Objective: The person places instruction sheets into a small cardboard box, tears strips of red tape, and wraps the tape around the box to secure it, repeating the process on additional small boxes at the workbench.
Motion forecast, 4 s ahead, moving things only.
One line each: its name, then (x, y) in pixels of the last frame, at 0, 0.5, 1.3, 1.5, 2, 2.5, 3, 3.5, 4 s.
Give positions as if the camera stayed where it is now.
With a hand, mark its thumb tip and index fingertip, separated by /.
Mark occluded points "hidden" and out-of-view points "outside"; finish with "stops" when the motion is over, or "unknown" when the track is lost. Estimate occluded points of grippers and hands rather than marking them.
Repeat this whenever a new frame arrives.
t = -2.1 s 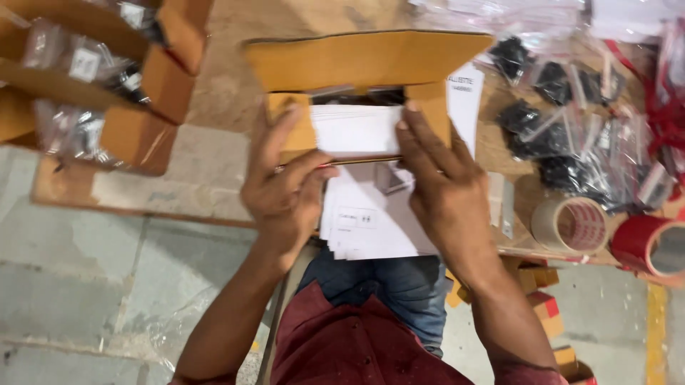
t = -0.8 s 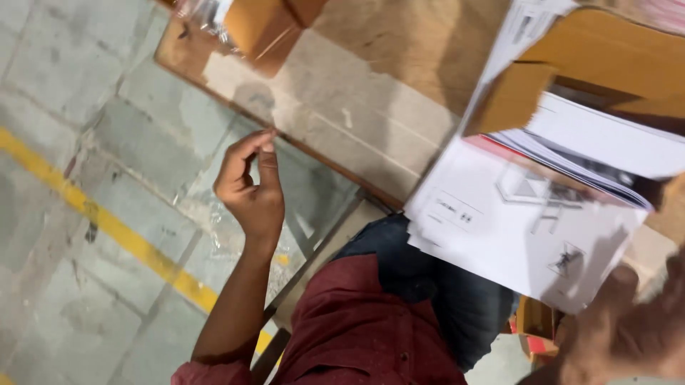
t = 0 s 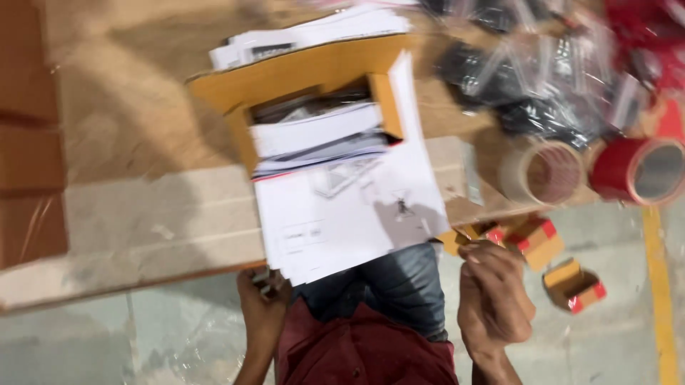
red tape roll: (638, 171) (638, 171) (638, 171) (638, 171) (614, 174) (656, 274) (610, 324) (583, 321) (573, 308)
left hand: (290, 281)/(261, 267) (332, 297)/(325, 275) (348, 303)/(343, 286) (350, 303)/(346, 284) (408, 320)/(414, 305) (531, 276)/(576, 217) (510, 263)/(597, 238) (489, 259)/(567, 239) (477, 254)/(552, 225)
right hand: (468, 259)/(474, 255) (492, 272)/(498, 263) (546, 276)/(560, 265) (588, 251)/(612, 242) (581, 202)/(591, 195) (612, 297)/(611, 276) (594, 329)/(583, 284) (590, 291)/(592, 266) (584, 283)/(597, 287)

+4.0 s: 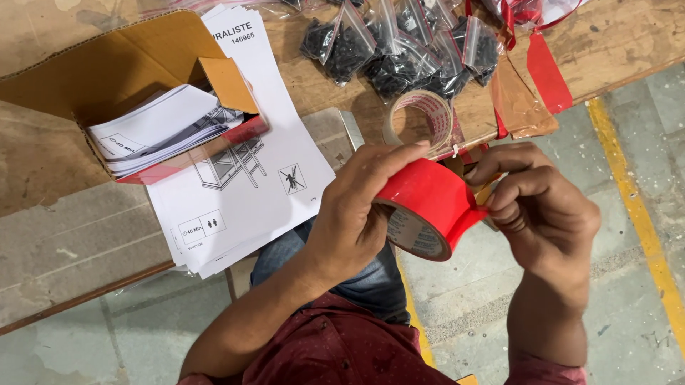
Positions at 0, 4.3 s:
red tape roll: (424, 210) (471, 175)
left hand: (389, 198)/(421, 148) (403, 305)/(385, 305)
right hand: (485, 200)/(491, 199) (495, 143)/(484, 154)

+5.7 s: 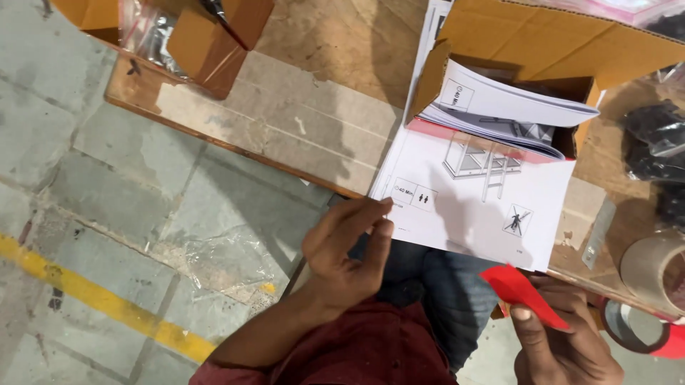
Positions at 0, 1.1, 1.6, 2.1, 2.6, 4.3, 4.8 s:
short piece of red tape: (522, 296) (557, 317) (571, 319) outside outside hidden (475, 346)
long red ribbon: hidden hidden (338, 200) (448, 258) (471, 197) (478, 253) (449, 269)
left hand: (390, 223)/(386, 199) (355, 224)/(342, 196) (354, 211)/(362, 220) (420, 226)/(433, 243) (510, 185)/(534, 176) (501, 248)/(544, 275) unknown
right hand: (515, 298)/(516, 300) (555, 322)/(559, 317) (563, 328)/(563, 322) outside/(477, 381) outside unknown

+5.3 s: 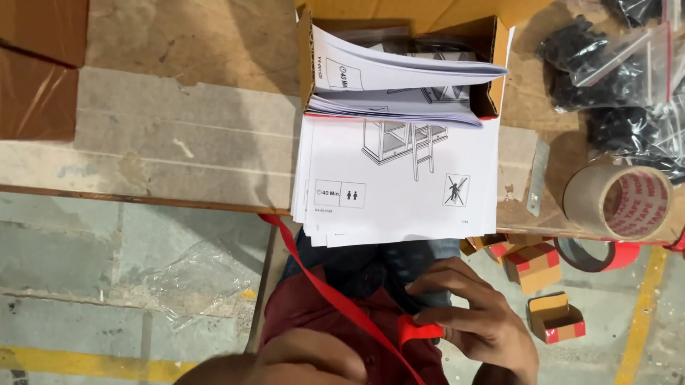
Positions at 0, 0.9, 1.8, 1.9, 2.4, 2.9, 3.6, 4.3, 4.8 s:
small cardboard box with lid: (401, 62) (405, 57) (389, 59) (389, 60) (391, 58) (390, 59) (390, 60) (401, 62) (423, 64)
short piece of red tape: (420, 330) (495, 162) (462, 126) (462, 126) (463, 124) (461, 119) (466, 118) (466, 119) (475, 120)
long red ribbon: (340, 302) (294, 219) (281, 219) (281, 219) (283, 211) (280, 216) (279, 217) (287, 217) (295, 220)
left hand: outside (445, 133)/(440, 131) (417, 132)/(427, 111) (419, 132)/(425, 113) (415, 131)/(421, 112) (425, 112)/(423, 102) (445, 119)/(433, 109) (447, 121)/(435, 112) (453, 118)/(440, 110)
right hand: (421, 342)/(417, 316) (495, 166)/(505, 152) (473, 134)/(482, 119) (473, 134)/(482, 119) (471, 127)/(485, 117) (464, 120)/(483, 113) (474, 119)/(489, 111) (520, 135)/(487, 95) (508, 147)/(511, 89)

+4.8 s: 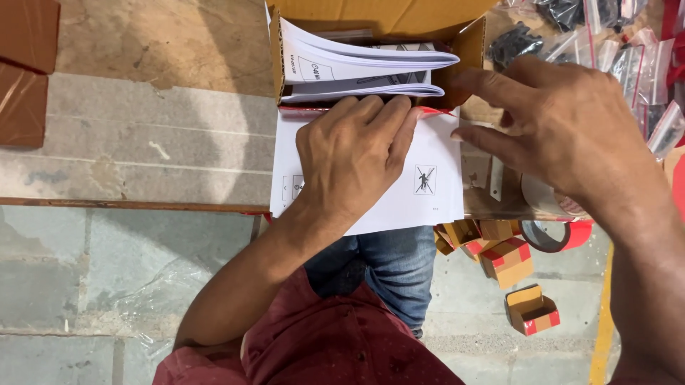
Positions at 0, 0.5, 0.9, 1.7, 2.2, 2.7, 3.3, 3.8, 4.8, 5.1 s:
small cardboard box with lid: (377, 60) (389, 58) (386, 58) (380, 58) (395, 55) (405, 53) (409, 54) (395, 60) (392, 67) (385, 63)
short piece of red tape: (432, 111) (440, 103) (437, 100) (417, 110) hidden hidden hidden hidden hidden hidden
long red ribbon: (268, 217) (273, 217) (272, 221) (261, 216) (279, 218) (347, 186) (454, 137) (387, 195) stops
folded instruction sheets: (364, 66) (364, 66) (364, 66) (364, 66) (364, 66) (364, 66) (364, 66) (364, 66) (374, 79) (382, 88)
left hand: (413, 111)/(400, 104) (423, 102)/(405, 121) (423, 95)/(402, 113) (403, 105)/(407, 92) (410, 139)/(406, 120) (498, 106)/(497, 85) (428, 125)/(477, 98) (345, 131)/(322, 89) (359, 149)/(370, 115) (333, 121)/(365, 109)
right hand: (466, 136)/(463, 81) (457, 105)/(474, 94) (453, 96)/(479, 45) (456, 134)/(431, 105) (452, 129)/(443, 109) (442, 125)/(446, 109) (476, 121)/(480, 107) (473, 148)/(476, 124) (427, 101)/(415, 94) (447, 105)/(448, 85)

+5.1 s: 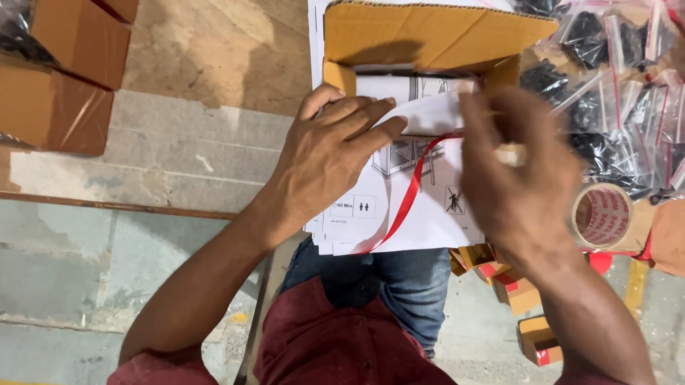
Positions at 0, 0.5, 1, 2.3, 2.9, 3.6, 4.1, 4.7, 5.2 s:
small cardboard box with lid: (420, 83) (405, 89) (414, 92) (408, 98) (408, 108) stops
folded instruction sheets: (412, 105) (409, 106) (413, 106) hidden (403, 132) hidden hidden hidden hidden
left hand: (368, 132)/(398, 122) (391, 148)/(397, 124) (396, 148)/(405, 126) (390, 179)/(396, 182) (400, 121)/(426, 109) (381, 138)/(396, 127) (378, 142)/(406, 112) (380, 157)/(405, 119) (385, 150)/(413, 117)
right hand: (476, 122)/(479, 104) (474, 139)/(463, 118) (464, 140)/(525, 60) (474, 124)/(456, 94) (459, 103)/(455, 78) (451, 150)/(443, 85) (450, 148)/(429, 106) (450, 153)/(424, 116) (442, 156)/(430, 116)

